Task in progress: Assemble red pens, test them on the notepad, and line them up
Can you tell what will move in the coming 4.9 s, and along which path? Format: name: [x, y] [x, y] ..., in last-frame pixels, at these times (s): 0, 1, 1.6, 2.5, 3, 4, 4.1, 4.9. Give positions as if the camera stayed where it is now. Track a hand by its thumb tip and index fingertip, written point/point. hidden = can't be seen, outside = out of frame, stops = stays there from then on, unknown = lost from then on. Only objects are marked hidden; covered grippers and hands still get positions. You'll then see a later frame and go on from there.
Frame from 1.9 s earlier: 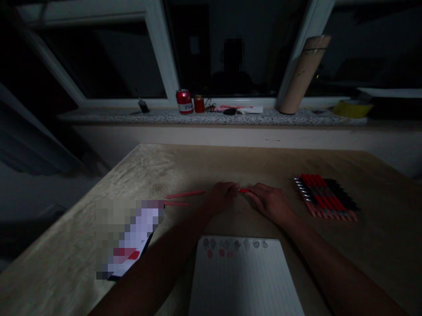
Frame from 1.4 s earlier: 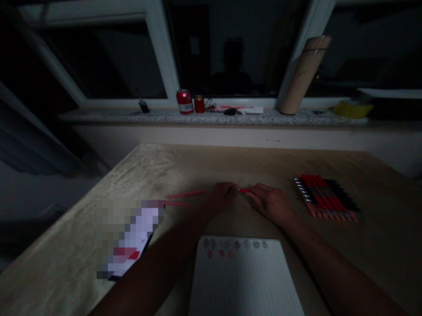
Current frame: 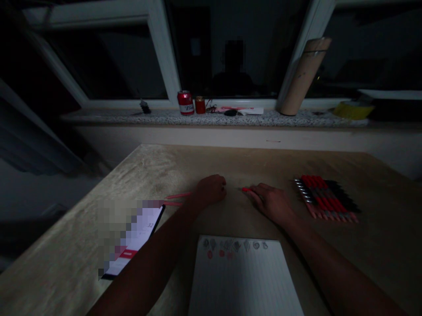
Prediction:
red pen refill: hidden hidden [240, 188] [232, 183] [230, 184] [241, 184] stops
left hand: [223, 190]/[224, 186] [223, 183]/[223, 185] [221, 183]/[221, 185] [218, 180]/[219, 182] [217, 183]/[216, 185] [241, 193]/[240, 191] [240, 192]/[238, 192] [239, 191]/[237, 187]
right hand: [249, 193]/[248, 193] [249, 192]/[248, 192] [249, 192]/[248, 193] [253, 190]/[252, 189] [253, 190]/[253, 191] [249, 195]/[252, 195] [248, 195]/[255, 196] [250, 195]/[247, 192]

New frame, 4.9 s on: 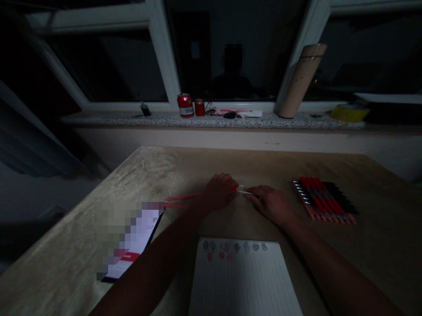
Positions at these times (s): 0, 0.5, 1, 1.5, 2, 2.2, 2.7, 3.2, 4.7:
right hand: [249, 197]/[247, 193] [250, 197]/[247, 197] [250, 196]/[247, 194] [250, 196]/[248, 193] [250, 195]/[249, 193] [250, 196]/[248, 193] [254, 194]/[250, 190] [252, 194]/[247, 187] [261, 193]/[256, 189]

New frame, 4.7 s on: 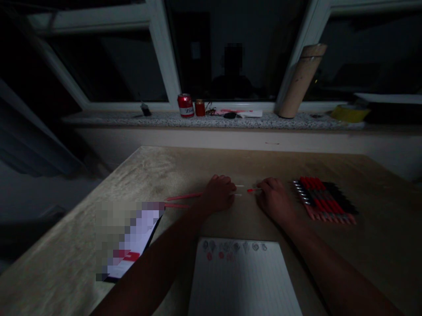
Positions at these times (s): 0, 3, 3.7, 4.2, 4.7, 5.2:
red pen barrel: [253, 190] [260, 194] [245, 189] stops
left hand: [234, 198]/[235, 192] [231, 183]/[230, 184] [238, 191]/[237, 192] [237, 191]/[236, 191] [238, 191]/[237, 191] [241, 192]/[239, 192]
right hand: [261, 193]/[256, 189] [274, 179]/[270, 182] [246, 193]/[243, 192] stops

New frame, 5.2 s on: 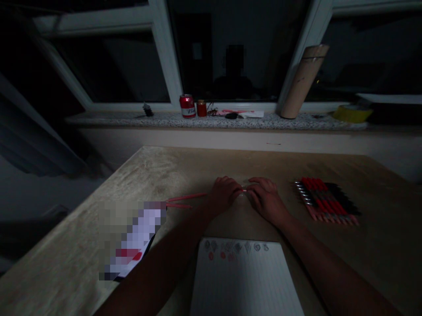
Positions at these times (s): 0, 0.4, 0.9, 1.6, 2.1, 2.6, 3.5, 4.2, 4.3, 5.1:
red pen barrel: [247, 190] [246, 191] [254, 188] [255, 188] [249, 189] [247, 188] [247, 188] [262, 184] stops
left hand: [243, 193]/[241, 192] [244, 193]/[243, 192] [239, 189]/[240, 189] [237, 187]/[237, 187] [237, 187]/[237, 188] [240, 190]/[239, 190] [238, 189]/[239, 188] [233, 184]/[235, 184] [233, 184]/[235, 184] [236, 195]/[238, 191]
right hand: [250, 193]/[247, 191] [250, 193]/[246, 191] [255, 190]/[254, 187] [255, 190]/[255, 190] [252, 191]/[250, 190] [250, 193]/[248, 190] [249, 194]/[246, 191] [265, 181]/[263, 177] stops

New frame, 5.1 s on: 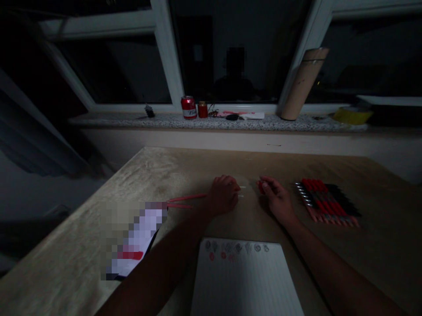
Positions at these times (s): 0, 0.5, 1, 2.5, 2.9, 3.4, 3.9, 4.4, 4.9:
red pen barrel: [262, 185] [261, 185] [258, 187] [249, 189] stops
right hand: [264, 184]/[261, 180] [262, 185]/[259, 181] [259, 188]/[254, 184] [255, 193]/[249, 190] stops

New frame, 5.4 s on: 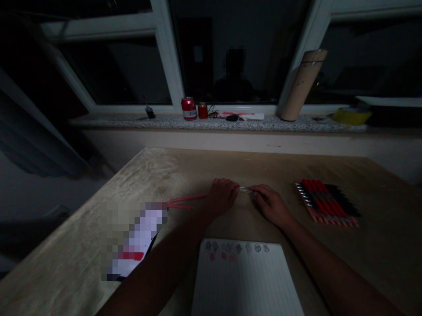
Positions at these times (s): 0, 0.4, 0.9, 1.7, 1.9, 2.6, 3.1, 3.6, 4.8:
red pen barrel: [249, 190] [249, 190] [248, 191] [248, 190] [248, 190] [248, 190] [249, 190] [249, 191] [257, 191]

